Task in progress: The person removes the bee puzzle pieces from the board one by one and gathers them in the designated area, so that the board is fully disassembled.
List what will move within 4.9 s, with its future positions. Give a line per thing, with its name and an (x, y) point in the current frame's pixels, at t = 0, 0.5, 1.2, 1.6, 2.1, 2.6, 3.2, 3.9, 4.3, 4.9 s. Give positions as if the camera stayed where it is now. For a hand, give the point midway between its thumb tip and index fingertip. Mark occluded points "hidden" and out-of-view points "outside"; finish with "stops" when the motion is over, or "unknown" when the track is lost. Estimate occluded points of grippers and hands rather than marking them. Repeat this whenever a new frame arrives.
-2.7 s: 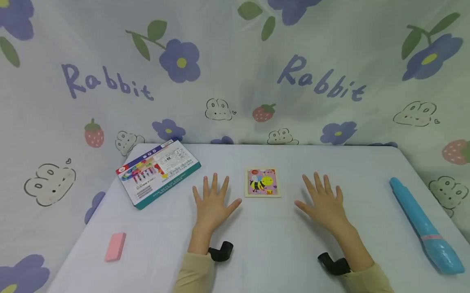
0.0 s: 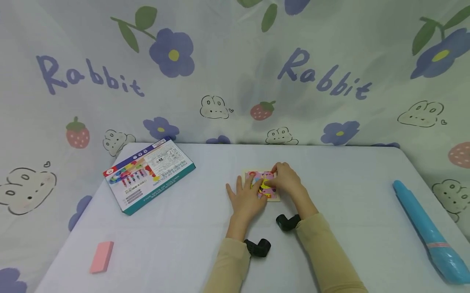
pink corner puzzle piece with bee antennae: (271, 175) (269, 173) (304, 172) (324, 173) (330, 174) stops
right hand: (266, 179) (264, 176) (307, 170) (326, 172) (333, 172) (307, 166) (272, 168) (261, 178) (261, 178) (264, 173)

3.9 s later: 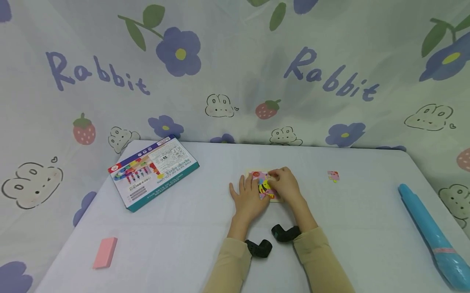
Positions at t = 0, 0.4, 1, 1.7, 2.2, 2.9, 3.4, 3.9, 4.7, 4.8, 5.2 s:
pink edge puzzle piece: (264, 175) (265, 175) (266, 172) (295, 168) (311, 171) (322, 174) stops
right hand: (265, 178) (265, 178) (268, 174) (298, 166) (316, 171) (327, 174) (330, 173) (325, 169) (265, 174) (261, 176) (254, 179)

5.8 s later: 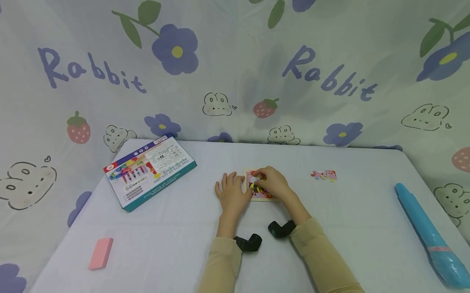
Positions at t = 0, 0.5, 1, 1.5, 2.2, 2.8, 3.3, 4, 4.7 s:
pink corner puzzle piece with red mark: (253, 176) (253, 175) (253, 175) (255, 172) (288, 168) (306, 174) (312, 175) stops
right hand: (249, 180) (250, 181) (251, 179) (253, 172) (288, 165) (308, 172) (313, 172) (311, 168) (277, 179)

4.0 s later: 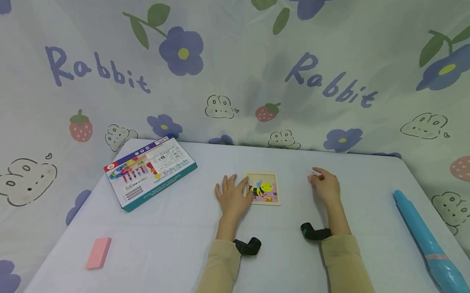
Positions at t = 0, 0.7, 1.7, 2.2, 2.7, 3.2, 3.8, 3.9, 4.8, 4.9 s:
yellow bee face puzzle piece: (269, 187) (269, 187) (270, 186) (272, 183) (285, 180) (298, 178) (322, 177) (326, 179) (339, 187) (337, 188)
right hand: (311, 173) (277, 182) (270, 189) (273, 184) (286, 180) (300, 179) (325, 175) (329, 175) (344, 185) (342, 185)

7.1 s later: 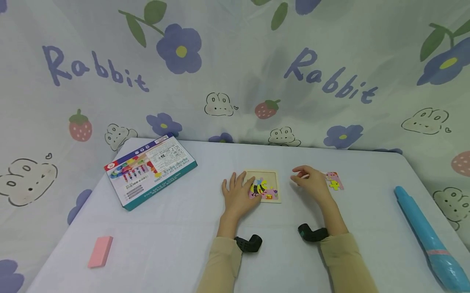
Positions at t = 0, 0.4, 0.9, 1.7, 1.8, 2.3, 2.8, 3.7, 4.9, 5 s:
striped bee body puzzle piece with blue wing: (261, 186) (261, 186) (261, 186) (262, 184) (262, 184) (263, 184) (274, 179) (295, 179) (330, 187) (330, 186)
right hand: (290, 176) (266, 183) (260, 184) (258, 184) (259, 184) (260, 180) (270, 176) (294, 176) (333, 186) (333, 186)

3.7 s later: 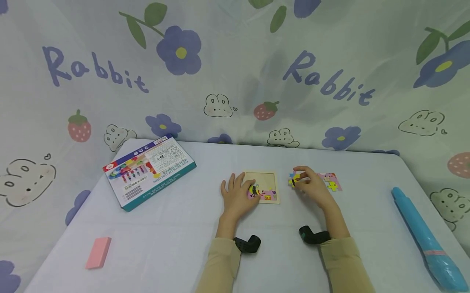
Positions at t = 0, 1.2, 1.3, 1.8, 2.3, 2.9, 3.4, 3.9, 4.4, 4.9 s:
striped bee body puzzle piece with blue wing: (294, 180) (328, 188) (328, 187) (327, 186) stops
right hand: (293, 177) (331, 187) (331, 186) (331, 184) (330, 184) (330, 184) (311, 177) (273, 180) (255, 187) (249, 187)

